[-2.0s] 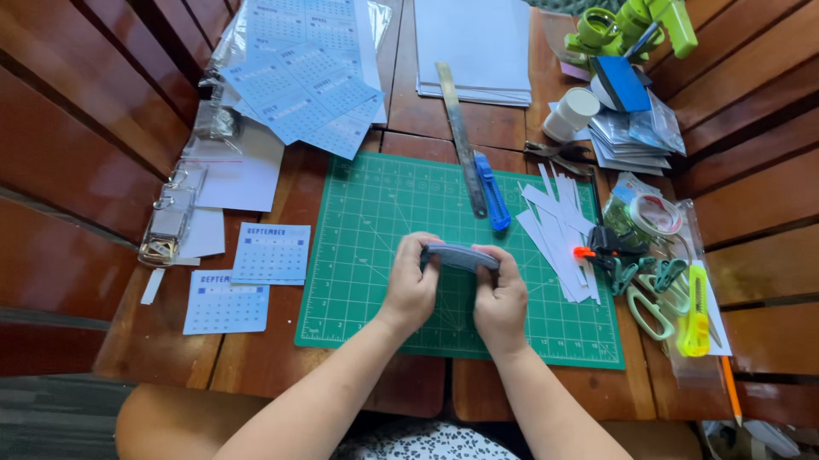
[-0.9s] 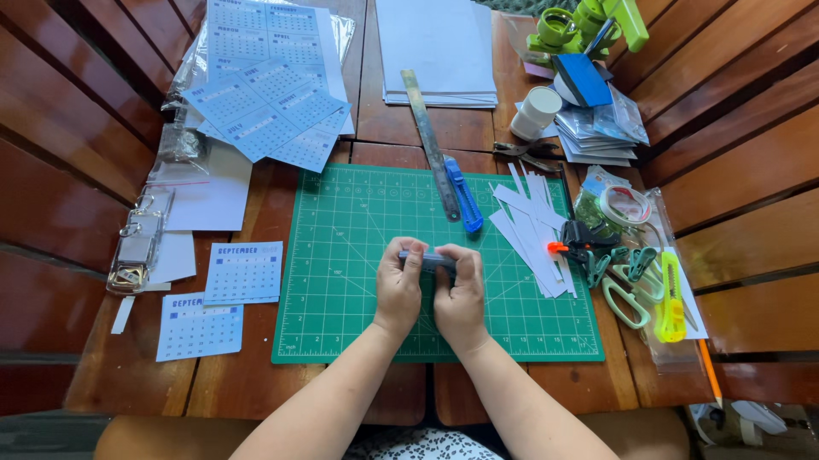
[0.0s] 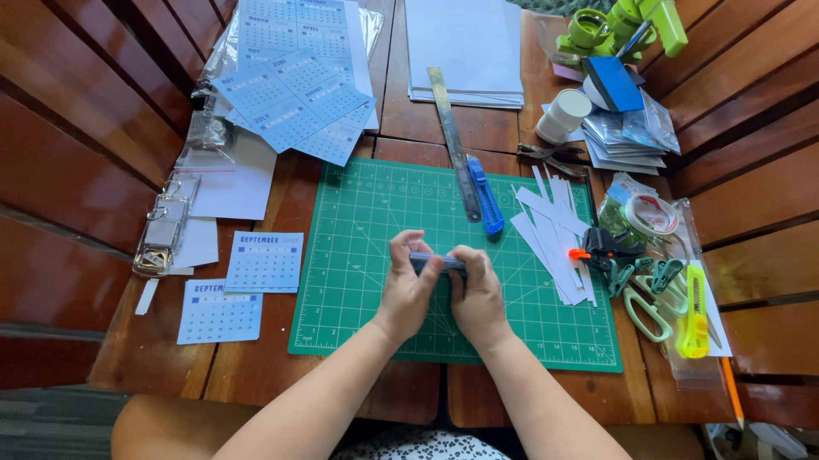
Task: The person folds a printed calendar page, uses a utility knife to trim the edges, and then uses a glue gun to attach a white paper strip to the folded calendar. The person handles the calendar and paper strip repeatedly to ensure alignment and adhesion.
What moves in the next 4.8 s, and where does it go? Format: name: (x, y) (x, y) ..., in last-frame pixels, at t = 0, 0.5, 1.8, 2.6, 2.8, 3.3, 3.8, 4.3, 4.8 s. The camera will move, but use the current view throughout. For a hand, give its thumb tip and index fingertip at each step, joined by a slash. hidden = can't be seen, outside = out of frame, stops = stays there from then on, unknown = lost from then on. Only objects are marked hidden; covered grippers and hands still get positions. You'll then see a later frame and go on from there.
stack of small blue calendar pages: (438, 263) (447, 263) (430, 306) (423, 304) (416, 302) (402, 289) (382, 287) (362, 279) (379, 279)
blue utility knife: (485, 195) (485, 195) (485, 195) (485, 195) (485, 195) (485, 195) (483, 189) (502, 208) (532, 257)
left hand: (437, 259)/(421, 240) (426, 264)/(453, 245) (446, 301)/(443, 290) (446, 290)/(433, 291) (440, 287)/(425, 289) (414, 272)/(402, 274) (396, 273)/(383, 274) (367, 268)/(366, 262) (384, 270)/(386, 263)
right hand: (451, 270)/(454, 259) (461, 268)/(455, 250) (444, 291)/(453, 239) (432, 275)/(440, 254) (434, 276)/(435, 256) (429, 297)/(435, 288) (483, 198)/(495, 182) (501, 216)/(513, 178) (543, 258)/(527, 258)

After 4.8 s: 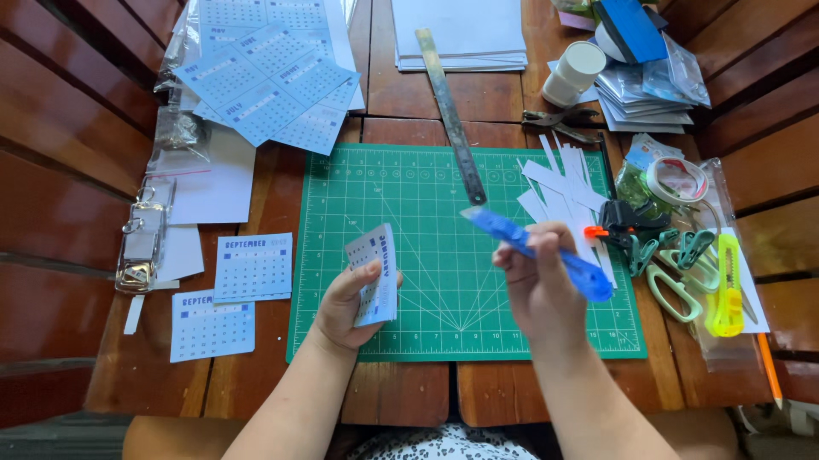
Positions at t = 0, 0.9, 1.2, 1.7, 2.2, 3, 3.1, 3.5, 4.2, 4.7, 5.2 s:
blue utility knife: (539, 252) (466, 278) (467, 277) (474, 285) (470, 285) (473, 311) (467, 309) (460, 320) (460, 332) (471, 317) (467, 301)
right hand: (552, 243)/(534, 242) (434, 267)/(429, 245) (438, 266)/(431, 247) (443, 271)/(434, 254) (440, 274)/(432, 257) (443, 294)/(433, 282) (439, 296)/(428, 281) (433, 314)/(426, 291) (433, 326)/(424, 305) (455, 321)/(455, 288) (415, 302)/(461, 289)

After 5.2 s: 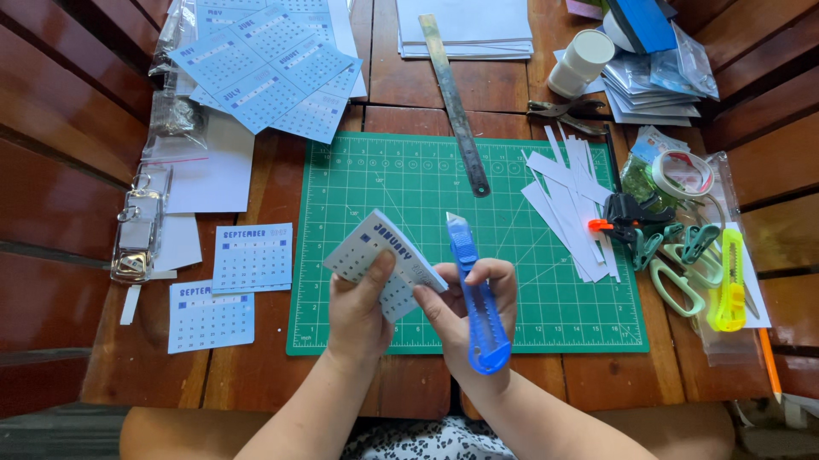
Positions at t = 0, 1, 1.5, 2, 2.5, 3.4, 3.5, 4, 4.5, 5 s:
stack of small blue calendar pages: (384, 264) (425, 324) (434, 332) (433, 342) (437, 317) (445, 317) (445, 318) (441, 319) (440, 319) (435, 297)
blue utility knife: (476, 294) (518, 309) (529, 318) (566, 290) (592, 208) (526, 246) (533, 239) (553, 242) (562, 242) (578, 249)
left hand: (385, 259)/(387, 247) (445, 334)/(444, 311) (454, 340)/(452, 326) (452, 348)/(451, 334) (453, 318)/(450, 315) (463, 320)/(457, 318) (463, 322)/(455, 318) (458, 321)/(453, 319) (456, 322)/(451, 320) (448, 295)/(445, 294)
right hand: (420, 295)/(467, 282) (467, 329)/(507, 308) (479, 339)/(523, 321) (591, 315)/(558, 283) (615, 202)/(589, 184) (490, 280)/(489, 273) (495, 272)/(494, 266) (515, 274)/(513, 269) (527, 273)/(523, 267) (546, 249)/(526, 242)

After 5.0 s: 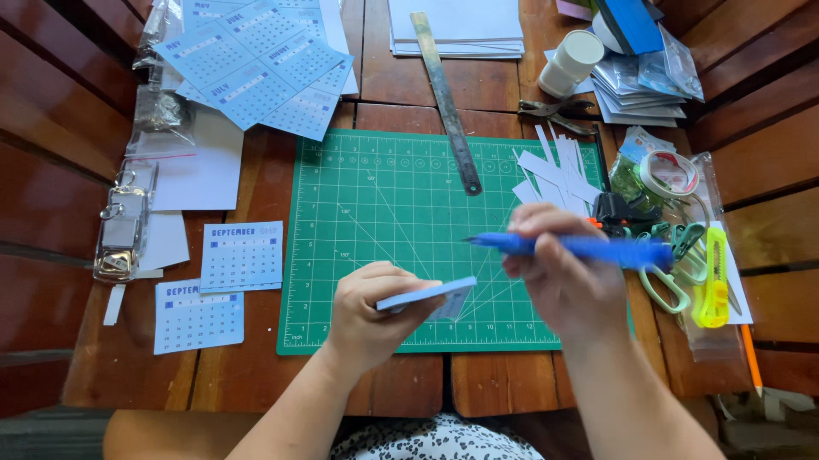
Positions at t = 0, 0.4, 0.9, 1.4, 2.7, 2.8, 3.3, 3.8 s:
stack of small blue calendar pages: (427, 296) (434, 293) (436, 293) (438, 296) (439, 297) (438, 298) (441, 300) (444, 301)
blue utility knife: (569, 248) (500, 339) (500, 340) (510, 338) (532, 334) (519, 335) (549, 329) (544, 329)
left hand: (440, 294)/(438, 293) (432, 300)/(448, 288) (443, 300)/(449, 291) (451, 306)/(454, 291) (453, 305)/(454, 296) (455, 307)/(451, 296) stops
right hand: (538, 248)/(519, 241) (453, 333)/(448, 325) (458, 335)/(449, 327) (464, 332)/(460, 330) (488, 326)/(479, 315) (477, 329)/(471, 316) (502, 319)/(496, 309) (496, 321)/(493, 311)

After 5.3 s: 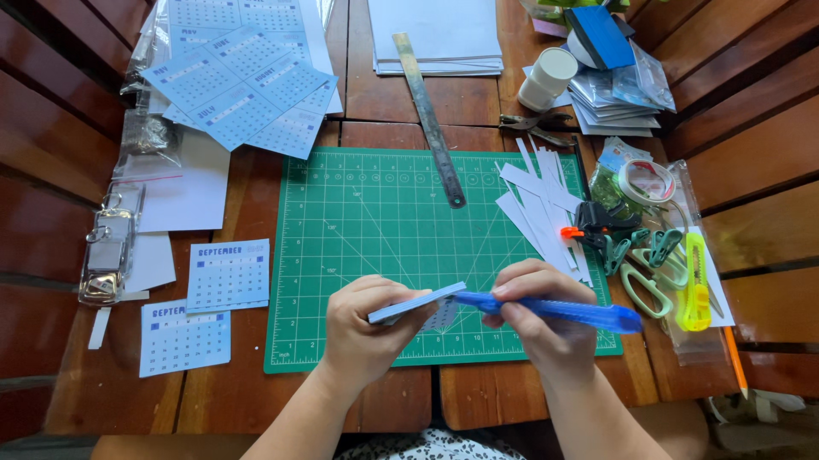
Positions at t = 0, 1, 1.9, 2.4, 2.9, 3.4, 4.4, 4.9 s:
blue utility knife: (546, 309) (564, 313) (573, 309) (564, 309) (563, 306) (553, 312) (519, 325) (527, 325)
right hand: (504, 302)/(497, 297) (528, 307)/(521, 300) (536, 301)/(529, 293) (524, 303)/(518, 294) (526, 302)/(519, 289) (517, 307)/(509, 295) (480, 323)/(475, 311) (486, 321)/(479, 312)

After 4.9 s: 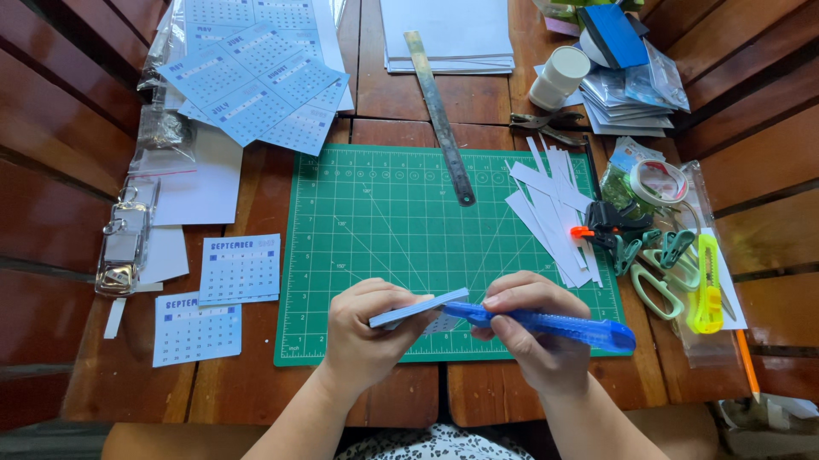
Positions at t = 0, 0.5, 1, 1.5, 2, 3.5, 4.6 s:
stack of small blue calendar pages: (420, 309) (419, 313) (418, 313) (417, 317) (418, 315) (441, 355) (445, 354)
blue utility knife: (537, 323) (512, 330) (521, 332) (490, 347) (483, 352) (551, 276) (539, 269)
left hand: (440, 314)/(434, 303) (443, 318)/(435, 307) (436, 318)/(433, 307) (433, 323)/(435, 316) (427, 320)/(436, 313) (457, 364)/(447, 352) (462, 365)/(450, 351)
right hand: (496, 318)/(490, 309) (468, 327)/(462, 315) (478, 327)/(470, 315) (444, 343)/(441, 336) (442, 351)/(435, 337) (526, 288)/(522, 296) (511, 282)/(507, 291)

